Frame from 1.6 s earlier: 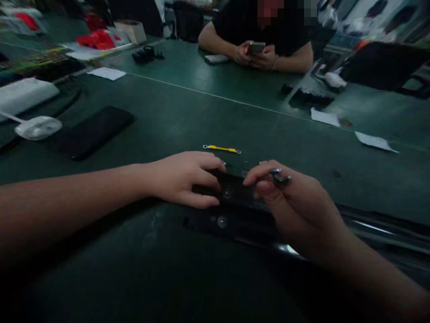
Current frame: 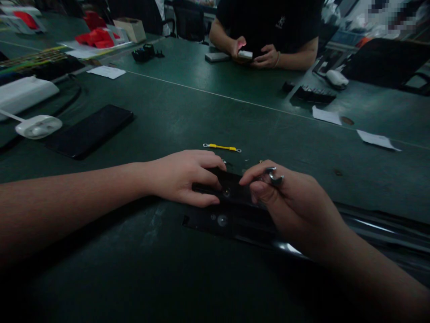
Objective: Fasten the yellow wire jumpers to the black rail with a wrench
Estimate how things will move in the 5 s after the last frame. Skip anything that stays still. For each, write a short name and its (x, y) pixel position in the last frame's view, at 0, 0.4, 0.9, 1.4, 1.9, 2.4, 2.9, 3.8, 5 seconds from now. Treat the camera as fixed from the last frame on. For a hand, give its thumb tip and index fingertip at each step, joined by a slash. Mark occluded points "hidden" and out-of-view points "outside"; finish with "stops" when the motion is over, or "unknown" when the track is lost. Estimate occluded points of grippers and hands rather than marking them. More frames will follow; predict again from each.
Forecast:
silver combination wrench: (269, 177) (268, 179) (267, 182) (285, 175) (266, 181) (259, 181) (260, 172) (260, 180) (250, 185)
right hand: (249, 180)/(243, 191) (247, 182)/(241, 193) (247, 184)/(241, 195) (259, 175)/(251, 185) (249, 184)/(242, 195) (246, 183)/(239, 191) (241, 176)/(236, 186) (240, 181)/(235, 192) (237, 185)/(232, 193)

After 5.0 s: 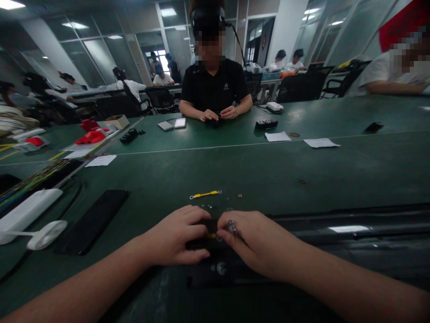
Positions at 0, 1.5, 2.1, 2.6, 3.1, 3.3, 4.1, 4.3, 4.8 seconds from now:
left hand: (209, 258)/(211, 241) (180, 252)/(179, 241) (181, 255)/(182, 238) (179, 253)/(179, 242) stops
right hand: (221, 232)/(220, 240) (222, 231)/(222, 239) (223, 229)/(227, 234) (221, 233)/(226, 236) (224, 231)/(226, 239) (224, 232)/(230, 239) (225, 230)/(231, 239) (225, 228)/(230, 238) (226, 225)/(227, 238)

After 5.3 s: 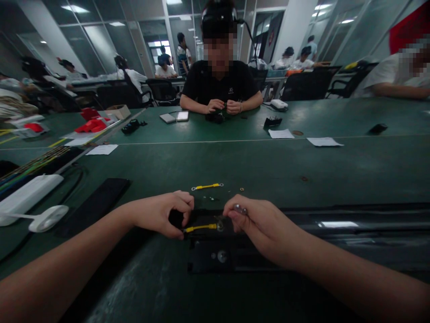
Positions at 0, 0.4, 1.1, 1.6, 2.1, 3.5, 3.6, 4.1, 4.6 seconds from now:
silver combination wrench: (238, 210) (248, 203) (241, 208) (242, 204) (247, 202) (242, 205) stops
right hand: (229, 212)/(226, 223) (235, 205)/(233, 215) (231, 212)/(234, 224) (231, 205)/(232, 217) (237, 202)/(236, 213) (229, 207)/(230, 218) (229, 207)/(230, 218) (229, 209)/(229, 221) (231, 208)/(227, 218)

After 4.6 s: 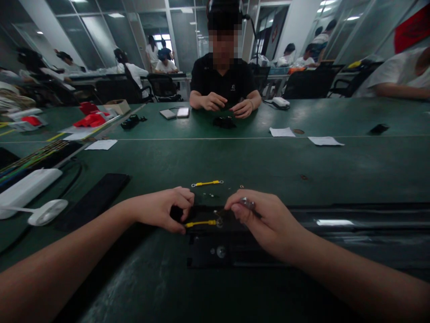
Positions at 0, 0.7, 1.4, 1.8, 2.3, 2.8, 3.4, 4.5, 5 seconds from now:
silver combination wrench: (245, 204) (238, 208) (239, 213) (240, 209) (237, 216) (236, 214) (235, 210) (236, 208) (239, 210)
right hand: (232, 204)/(227, 214) (224, 211)/(226, 220) (223, 217)/(227, 226) (223, 213)/(226, 219) (219, 231)/(226, 223) (219, 227)/(228, 225) (221, 219)/(226, 225) (223, 219)/(229, 226) (228, 214)/(228, 224)

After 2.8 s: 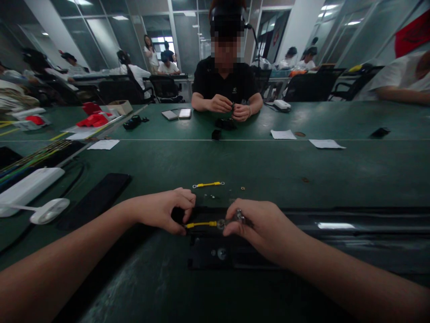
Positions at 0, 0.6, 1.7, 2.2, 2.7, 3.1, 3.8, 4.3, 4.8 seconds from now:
silver combination wrench: (238, 216) (236, 212) (237, 210) (240, 212) (237, 208) (241, 209) (242, 206) (236, 212) (237, 212)
right hand: (220, 228)/(229, 227) (223, 220)/(227, 227) (224, 221)/(231, 228) (230, 216)/(230, 226) (229, 218)/(225, 225) (231, 217)/(222, 223) (231, 214)/(227, 222) (228, 219)/(221, 226) (227, 221)/(223, 227)

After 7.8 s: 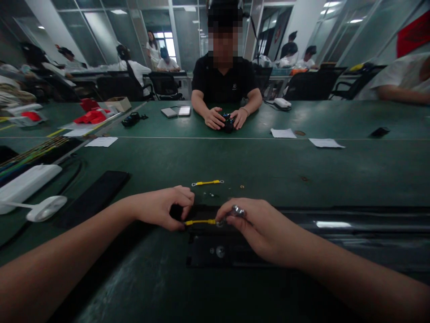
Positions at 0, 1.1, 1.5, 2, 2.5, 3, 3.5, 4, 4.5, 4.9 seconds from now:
silver combination wrench: (236, 212) (230, 203) (240, 202) (238, 209) (237, 209) (237, 208) (239, 206) (241, 206) (239, 207) (241, 203)
right hand: (229, 217)/(217, 222) (224, 213)/(226, 218) (230, 208)/(221, 218) (226, 218)/(222, 224) (226, 217)/(222, 226) (228, 216)/(220, 223) (227, 212)/(223, 221) stops

